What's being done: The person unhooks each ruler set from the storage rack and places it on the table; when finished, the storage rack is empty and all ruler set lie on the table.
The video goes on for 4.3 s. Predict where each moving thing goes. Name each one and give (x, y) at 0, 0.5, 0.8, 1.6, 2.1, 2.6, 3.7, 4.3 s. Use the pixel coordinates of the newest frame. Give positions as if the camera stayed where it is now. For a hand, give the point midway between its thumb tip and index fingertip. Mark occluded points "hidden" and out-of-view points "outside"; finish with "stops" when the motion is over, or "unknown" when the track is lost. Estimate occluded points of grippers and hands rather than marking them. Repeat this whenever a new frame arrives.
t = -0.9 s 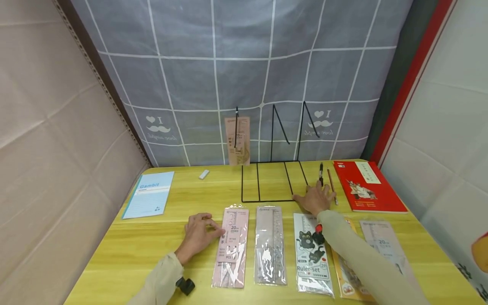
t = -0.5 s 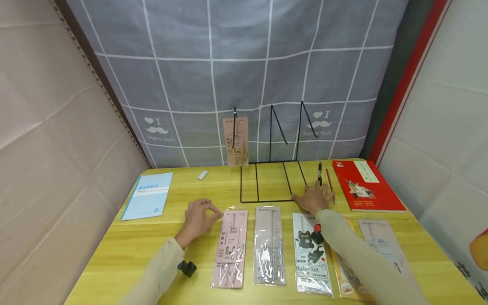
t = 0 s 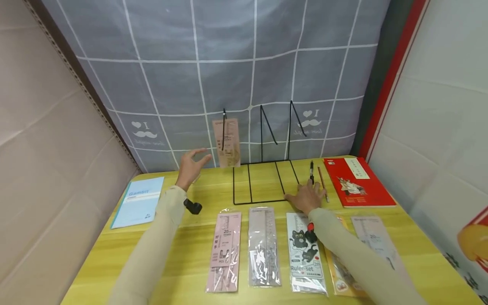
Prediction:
pink ruler set packet: (226, 143) (227, 143) (227, 143) (225, 154) (226, 167) (226, 182) (205, 214) (186, 240)
left hand: (208, 153) (218, 143) (219, 143) (218, 154) (219, 167) (218, 181) (198, 212) (180, 235)

